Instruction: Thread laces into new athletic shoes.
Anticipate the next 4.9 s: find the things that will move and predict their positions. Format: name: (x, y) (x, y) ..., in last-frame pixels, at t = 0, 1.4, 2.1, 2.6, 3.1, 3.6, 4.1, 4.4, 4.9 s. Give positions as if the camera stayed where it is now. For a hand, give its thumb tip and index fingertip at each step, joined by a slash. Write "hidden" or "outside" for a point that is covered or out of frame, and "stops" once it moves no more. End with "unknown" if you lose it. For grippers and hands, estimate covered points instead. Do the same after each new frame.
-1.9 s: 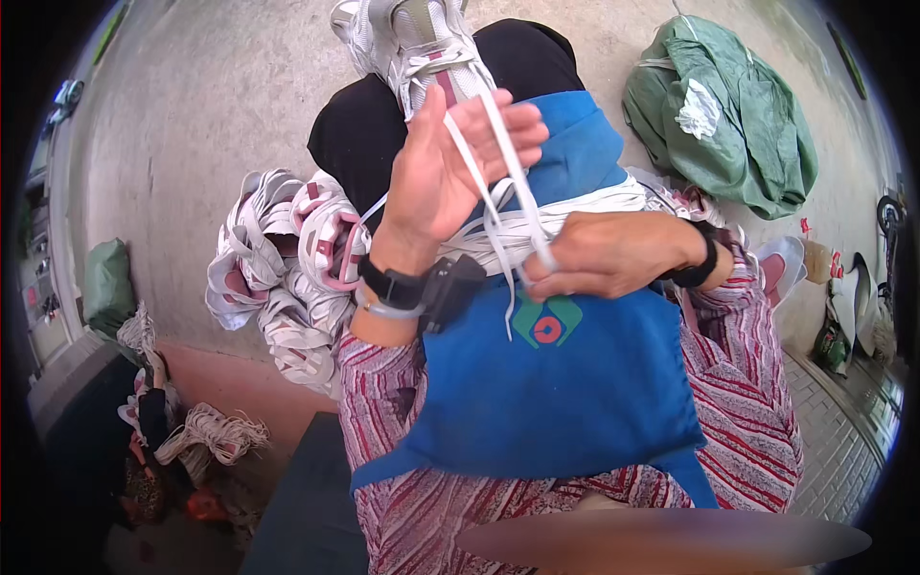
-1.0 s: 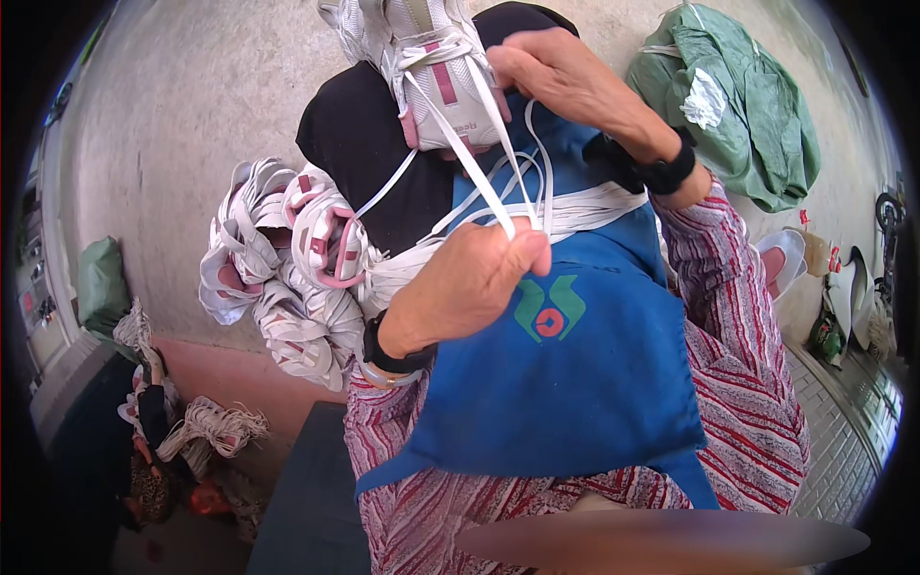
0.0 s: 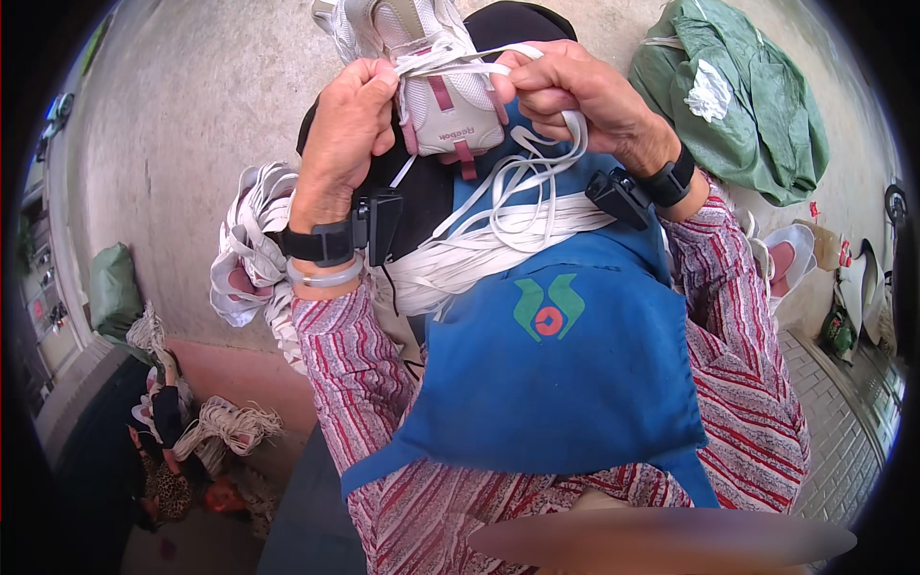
white flat shoelace: (467, 66) (448, 95) (426, 83) (431, 74) (439, 75) (433, 74) (435, 80) (437, 71) (433, 71)
left hand: (395, 76)/(403, 83) (451, 134)/(467, 141) (213, 298)/(220, 284) (179, 421)/(185, 427) (393, 154)/(399, 152) (361, 116)/(359, 108) (376, 91)/(381, 85) (387, 85)/(385, 77) (417, 104)/(388, 77)
right hand: (513, 76)/(500, 94) (466, 247)/(460, 237) (518, 68)/(510, 79) outside (551, 141)/(535, 133) (583, 104)/(567, 85) (547, 100)/(543, 95) (505, 45)/(500, 43) (497, 42)/(497, 52)

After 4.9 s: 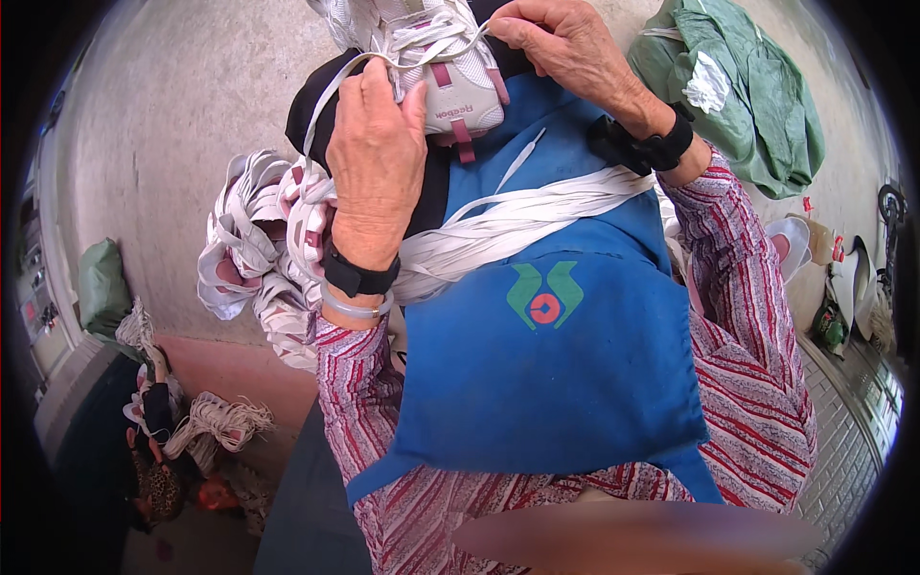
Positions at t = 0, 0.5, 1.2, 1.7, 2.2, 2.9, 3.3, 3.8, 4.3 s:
white flat shoelace: (434, 52) (420, 46) (425, 42) (423, 27) (430, 36) (421, 38) (417, 37) (447, 98) (488, 100)
white and pink sneaker upper: (437, 63) (422, 55) (425, 28) (416, 23) (425, 37) stops
left hand: (416, 86)/(387, 57) (384, 78)/(383, 66) (476, 94)/(464, 84) (461, 57)/(442, 46) (462, 120)/(468, 102) (460, 125)/(430, 114) (445, 135)/(426, 110) (547, 111)/(567, 133) (503, 159)/(530, 165)
right hand: (501, 24)/(500, 35) (480, 42)/(482, 48) (485, 64)/(476, 38) (481, 64)/(460, 38) (498, 116)/(497, 103) (472, 119)/(461, 110) (454, 98)/(451, 110) (714, 316)/(665, 327) (534, 159)/(529, 163)

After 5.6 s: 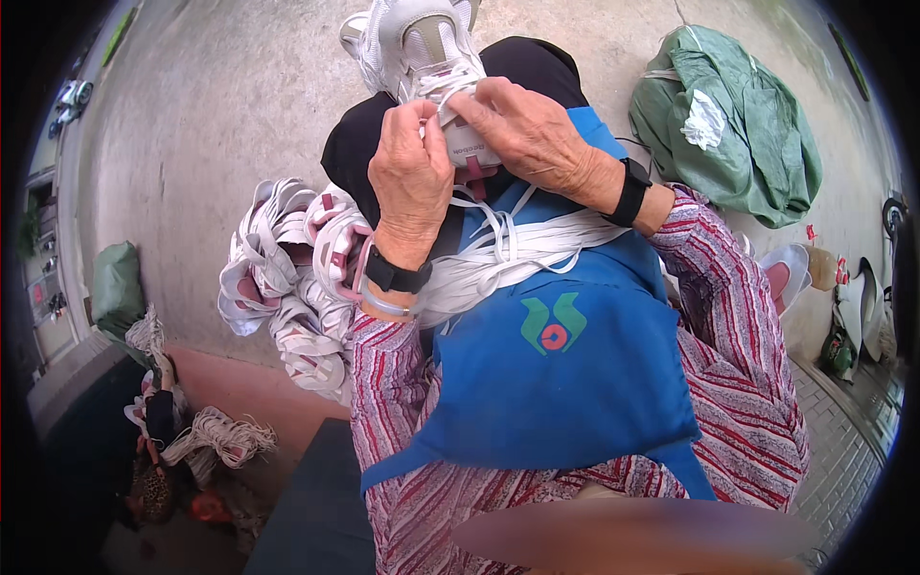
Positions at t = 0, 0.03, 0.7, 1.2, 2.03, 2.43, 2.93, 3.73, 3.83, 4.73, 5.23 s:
white flat shoelace: (448, 98) (448, 99) (462, 138) (451, 143) (476, 141) (468, 108) (455, 106) (461, 98) (454, 96) (463, 123) (455, 107)
white and pink sneaker upper: (446, 86) (445, 88) (459, 96) (448, 99) (459, 105) stops
left hand: (432, 111)/(426, 104) (430, 117)/(424, 111) (536, 191)/(529, 215) (547, 209)/(516, 235) (609, 221)/(581, 262) (359, 219)/(390, 252) (419, 111)/(414, 101) (445, 103)/(439, 91) (437, 116)/(428, 100) (417, 165)/(403, 178) (260, 317)/(276, 328)
right hand: (488, 129)/(463, 97) (492, 129)/(468, 96) (510, 103)/(502, 88) (470, 99)/(470, 88) (502, 129)/(485, 154) (553, 114)/(544, 111) (483, 83)/(485, 73) (481, 93)/(489, 83) (478, 94)/(487, 84) (565, 158)/(564, 159) (593, 76)/(586, 84)

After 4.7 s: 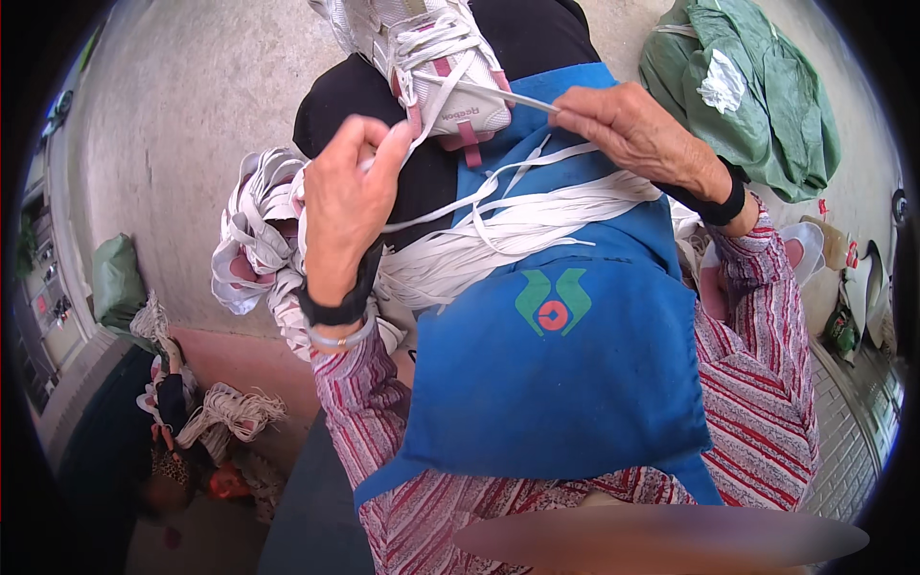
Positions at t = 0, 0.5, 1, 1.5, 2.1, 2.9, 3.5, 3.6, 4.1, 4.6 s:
white flat shoelace: (448, 83) (439, 65) (453, 58) (447, 62) (443, 66) (439, 64) (439, 53) (441, 54) (438, 50) (437, 38)
left hand: (399, 134)/(384, 149) (250, 308)/(268, 317) (175, 394)/(175, 393) (361, 164)/(377, 155) (400, 113)/(396, 102) (381, 78)/(378, 67) (401, 72)/(397, 72) (394, 72)/(395, 73) (412, 88)/(389, 68) (396, 79)/(393, 59)
right hand: (569, 120)/(568, 120) (599, 28)/(591, 35) (572, 182)/(541, 170) (574, 176)/(567, 164) (557, 115)/(545, 105) (548, 89)/(540, 79) (510, 33)/(509, 34) (509, 32)/(508, 33) (503, 38)/(507, 39) (497, 57)/(497, 30)

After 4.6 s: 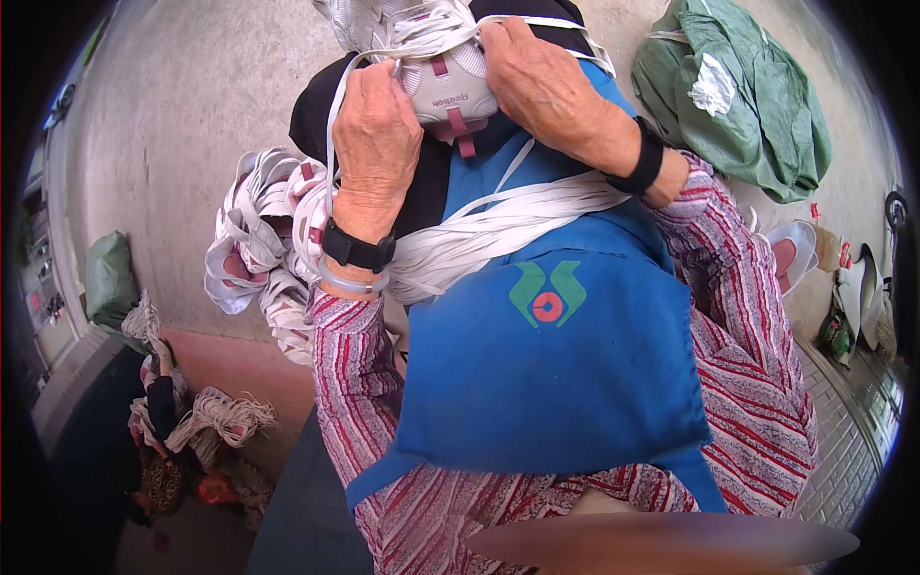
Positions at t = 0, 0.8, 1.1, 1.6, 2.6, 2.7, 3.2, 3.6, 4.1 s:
white flat shoelace: (434, 40) (434, 39) (447, 43) (446, 54) (419, 54) (424, 51) (417, 41) (415, 46) (422, 47)
white and pink sneaker upper: (440, 60) (441, 47) (442, 52) (439, 62) (423, 61) (430, 58) (424, 54) (420, 62) (427, 63)
left hand: (394, 79)/(391, 59) (420, 93)/(425, 67) (425, 86)/(430, 67) (419, 95)/(427, 77) (400, 101)/(394, 92) (400, 98)/(395, 89) (409, 84)/(410, 80) (407, 82)/(405, 73) (424, 91)/(412, 69)
right hand: (491, 60)/(491, 33) (483, 82)/(474, 67) (477, 131)/(482, 129) (512, 88)/(496, 83) (484, 74)/(477, 63) (474, 75)/(469, 67) (463, 65)/(468, 55) (458, 75)/(461, 61) (476, 79)/(483, 70)

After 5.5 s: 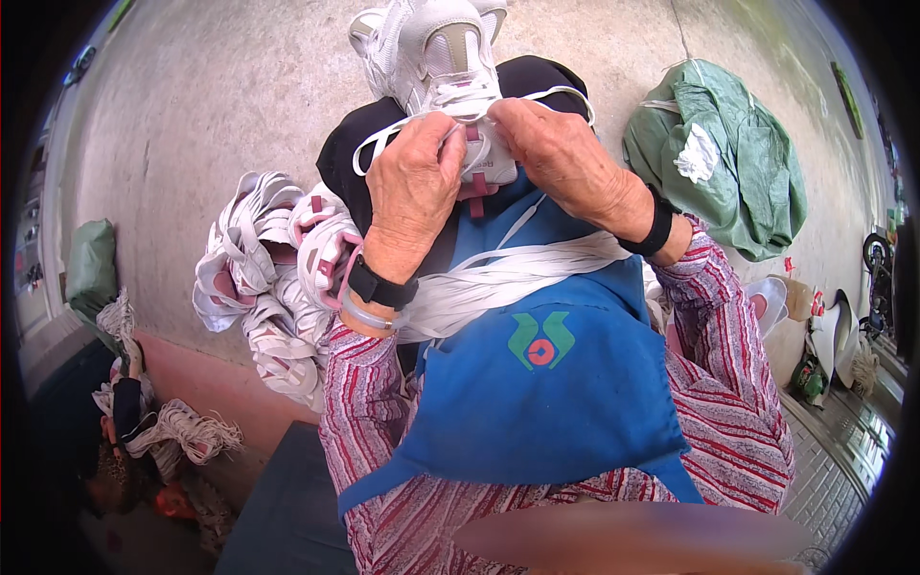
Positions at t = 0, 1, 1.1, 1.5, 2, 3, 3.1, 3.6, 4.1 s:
white flat shoelace: (467, 109) (454, 115) (459, 113) (452, 105) (448, 106) (463, 107) (453, 102) (464, 110) (461, 126)
white and pink sneaker upper: (460, 101) (454, 100) (459, 98) (448, 87) (437, 84) (462, 81) (451, 77) (459, 94) (459, 94)
left hand: (456, 135)/(448, 130) (453, 139)/(445, 130) (454, 140)/(448, 130) (446, 142)/(441, 130) (424, 145)/(422, 136) (427, 155)/(425, 160) (399, 169)/(403, 179) (386, 138)/(402, 147) (196, 182)/(207, 186)
right hand: (512, 146)/(495, 118) (493, 144)/(494, 130) (491, 145)/(493, 127) (471, 164)/(469, 132) (450, 181)/(444, 135) (464, 186)/(441, 152) (445, 187)/(412, 156) (452, 217)/(441, 201) (595, 158)/(582, 160)

